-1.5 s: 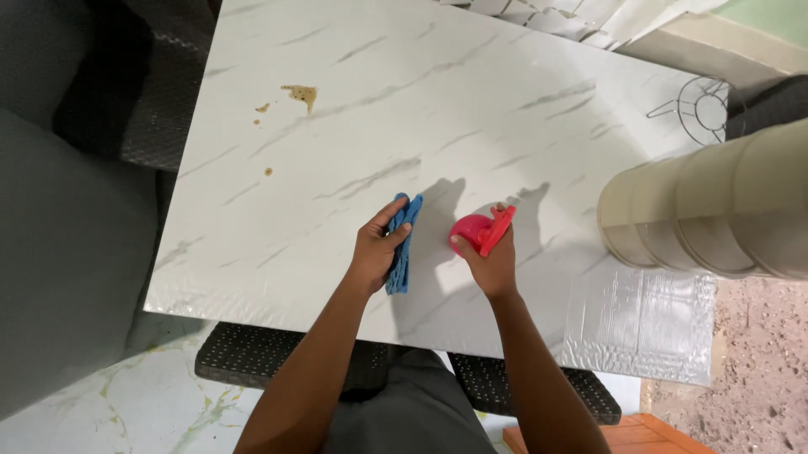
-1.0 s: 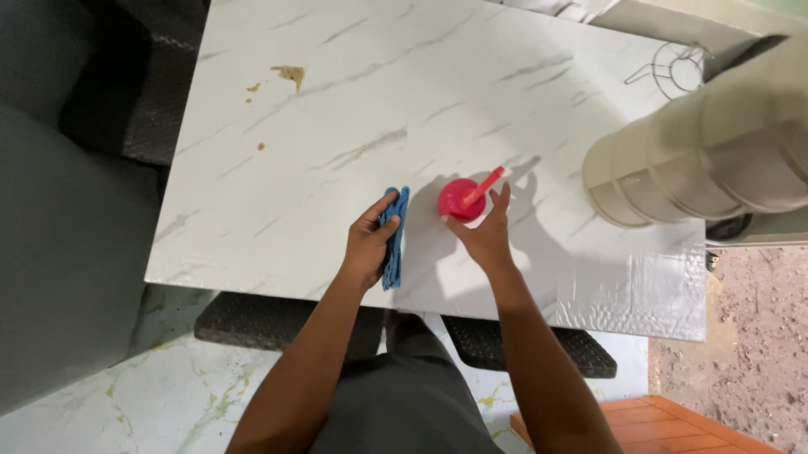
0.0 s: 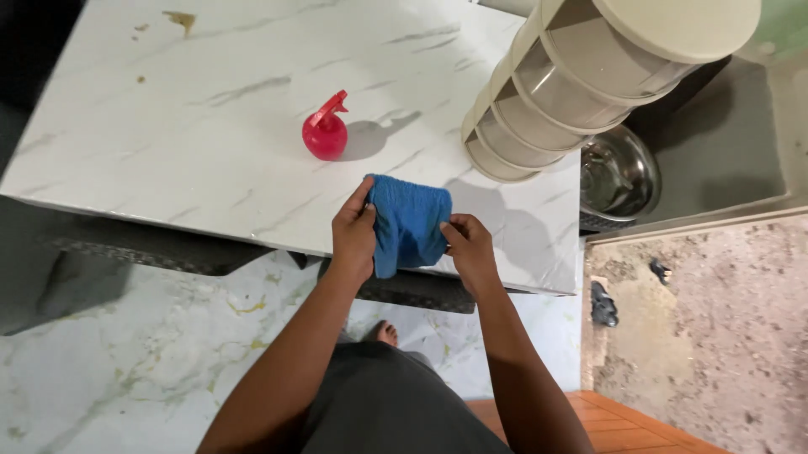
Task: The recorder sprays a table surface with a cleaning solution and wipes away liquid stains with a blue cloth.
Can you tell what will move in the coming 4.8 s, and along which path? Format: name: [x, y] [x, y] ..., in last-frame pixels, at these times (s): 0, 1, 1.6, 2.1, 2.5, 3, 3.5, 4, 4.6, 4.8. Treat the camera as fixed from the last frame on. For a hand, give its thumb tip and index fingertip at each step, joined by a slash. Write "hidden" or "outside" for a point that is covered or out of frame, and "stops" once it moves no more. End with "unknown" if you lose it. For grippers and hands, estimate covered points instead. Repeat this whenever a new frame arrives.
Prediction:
blue cloth: [409, 222] [405, 218] [411, 229] [423, 216] [475, 221] [560, 297] [661, 348] [740, 397] [805, 372] outside
left hand: [374, 205]/[374, 179] [392, 211]/[383, 183] [405, 217]/[400, 196] [416, 212]/[399, 204] [471, 229]/[466, 207] [525, 278]/[546, 261] [693, 321]/[692, 319] [777, 381]/[771, 371] outside outside
right hand: [445, 224]/[444, 221] [407, 234]/[420, 223] [415, 231]/[425, 210] [437, 212]/[433, 200] [480, 217]/[478, 214] [560, 310]/[541, 294] [669, 367]/[630, 345] [743, 413]/[699, 385] [800, 376]/[770, 365] outside/[785, 364]

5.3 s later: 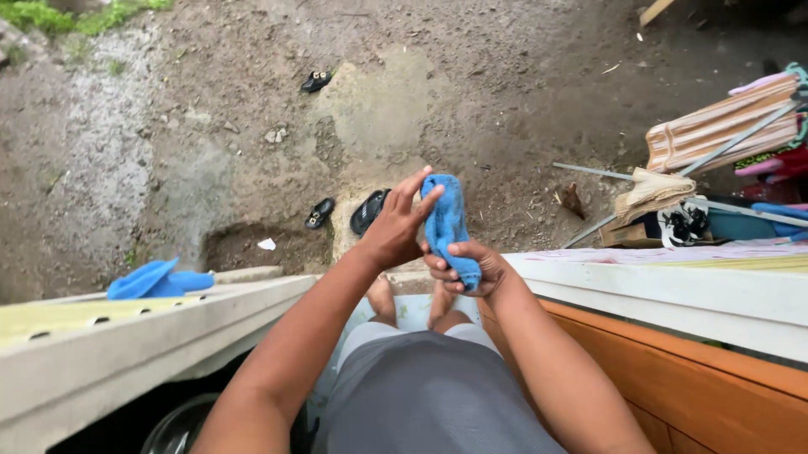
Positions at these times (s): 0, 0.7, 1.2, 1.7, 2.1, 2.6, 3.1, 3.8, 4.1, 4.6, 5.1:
blue cloth: [448, 230] [426, 170] [451, 137] [474, 83] [505, 124] [521, 109] [551, 101] [514, 124] [515, 125] [494, 146] [524, 124]
left hand: [433, 242]/[441, 188] [425, 190]/[416, 193] [472, 152]/[448, 168] [465, 99]/[456, 74] [498, 132]/[507, 88] [496, 108]/[503, 97] [563, 120]/[539, 135] [507, 143]/[505, 130] [496, 129]/[500, 83] [490, 123]/[504, 112] [530, 152]/[519, 155]
right hand: [454, 247]/[427, 249] [448, 167]/[446, 160] [437, 107]/[455, 119] [481, 111]/[482, 98] [497, 133]/[488, 141] [521, 132]/[527, 130] [548, 69]/[566, 79] [519, 134]/[527, 104] [505, 144]/[503, 143] [477, 163]/[479, 166] [536, 106]/[540, 108]

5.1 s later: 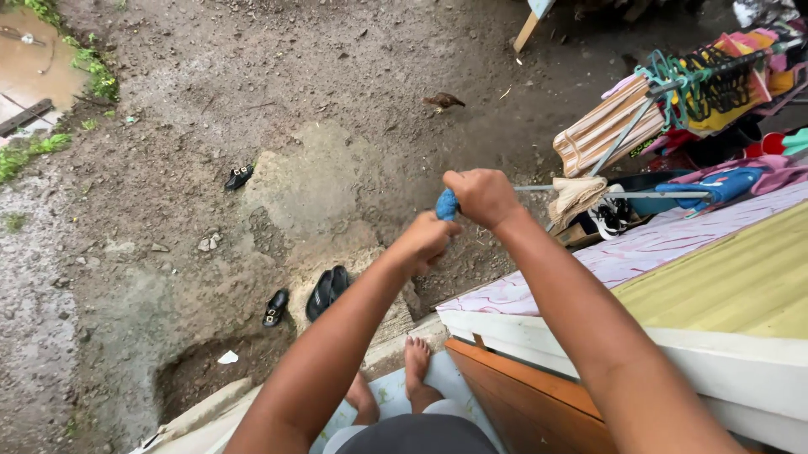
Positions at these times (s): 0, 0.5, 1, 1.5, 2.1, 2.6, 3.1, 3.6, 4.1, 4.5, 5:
blue cloth: [447, 204] [450, 225] [413, 241] [396, 294] [408, 236] [421, 251] [372, 237] [319, 261] [268, 331] [251, 365] [258, 348]
left hand: [461, 228]/[451, 234] [463, 245]/[447, 250] [412, 242]/[381, 212] [402, 271]/[393, 257] [410, 254]/[406, 254] [433, 261]/[412, 280] [353, 238]/[347, 206] [291, 261]/[305, 261] [270, 330]/[275, 333] [256, 376]/[251, 378] [246, 375]/[248, 364]
right hand: [453, 186]/[457, 188] [446, 196]/[457, 202] [415, 264]/[415, 255] [392, 296]/[383, 310] [421, 238]/[418, 225] [409, 230]/[423, 235] [377, 271]/[385, 250] [319, 259]/[319, 268] [284, 320]/[272, 297] [249, 341]/[247, 344] [253, 299]/[240, 288]

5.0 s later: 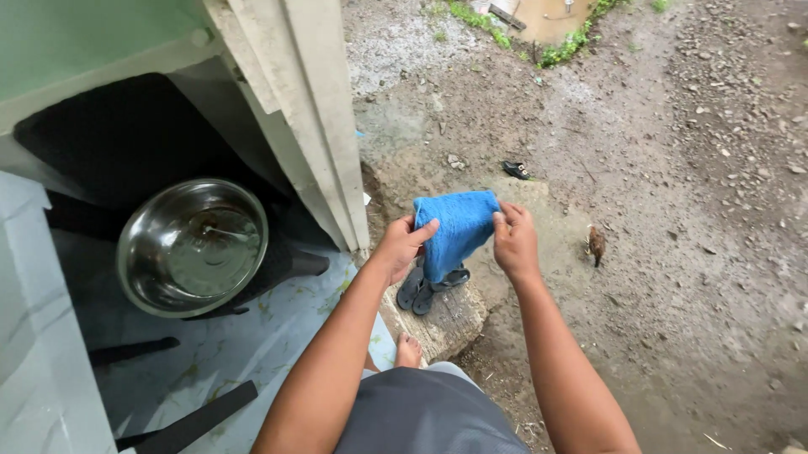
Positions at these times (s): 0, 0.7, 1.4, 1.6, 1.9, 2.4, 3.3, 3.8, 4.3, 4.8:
blue cloth: [454, 227] [489, 218] [464, 211] [462, 227] [475, 207] [479, 215] [457, 213] [432, 225] [347, 262] [244, 318]
left hand: [437, 222]/[439, 223] [450, 195]/[449, 189] [470, 189]/[445, 189] [455, 197]/[453, 210] [408, 177]/[416, 178] [423, 190]/[412, 159] [453, 199]/[448, 207] [400, 183]/[428, 197] [328, 285]/[314, 251] [215, 331]/[226, 306]
right hand: [496, 213]/[500, 202] [519, 216]/[521, 216] [479, 193]/[467, 200] [489, 201]/[473, 209] [569, 224]/[554, 225] [547, 239]/[558, 221] [464, 214]/[449, 212] [453, 212]/[461, 202] [367, 256]/[355, 224] [257, 276]/[258, 270]

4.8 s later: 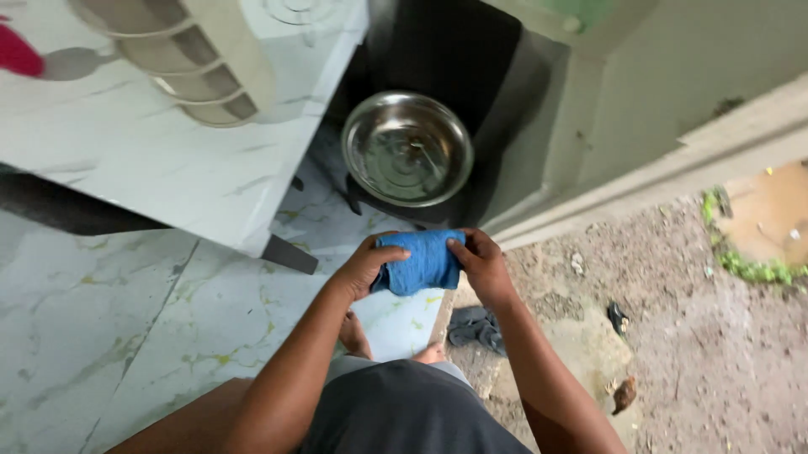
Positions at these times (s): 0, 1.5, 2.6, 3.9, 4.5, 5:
blue cloth: [419, 261] [32, 217] outside outside outside outside
left hand: [407, 256]/[416, 242] outside/[5, 191] outside outside outside outside
right hand: [452, 241]/[450, 235] [42, 179]/[56, 168] outside outside outside outside

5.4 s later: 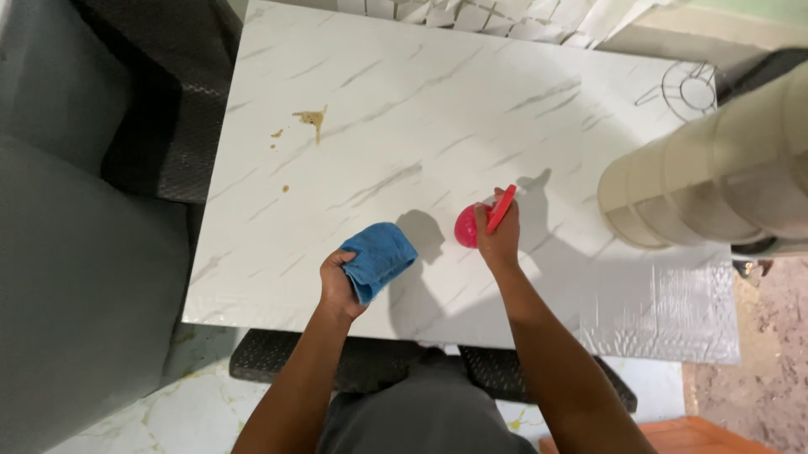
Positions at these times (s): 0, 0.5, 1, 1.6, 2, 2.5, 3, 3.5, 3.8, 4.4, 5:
blue cloth: [377, 260] [394, 249] [391, 247] [392, 213] [423, 156] [476, 81] [432, 190] [504, 95] [497, 138] [375, 287] [365, 303]
pink spray bottle: [478, 223] [466, 202] [471, 201] [472, 197] [502, 197] [495, 226] [491, 222] [490, 221] [487, 218] [470, 297] [428, 363]
left hand: [352, 254]/[374, 241] [369, 242]/[391, 231] [368, 241]/[389, 230] [375, 209]/[388, 185] [455, 177]/[426, 141] [496, 116]/[493, 73] [438, 228]/[453, 187] [519, 126]/[522, 91] [495, 172]/[512, 139] [382, 325]/[395, 276] [378, 336]/[378, 292]
right hand: [479, 207]/[496, 195] [461, 166]/[462, 175] [461, 162]/[461, 171] [466, 155]/[466, 166] [526, 169]/[512, 171] [528, 202]/[513, 205] [507, 194]/[497, 197] [510, 196]/[500, 198] [508, 192]/[504, 190] [478, 260]/[472, 257] [416, 313]/[419, 311]

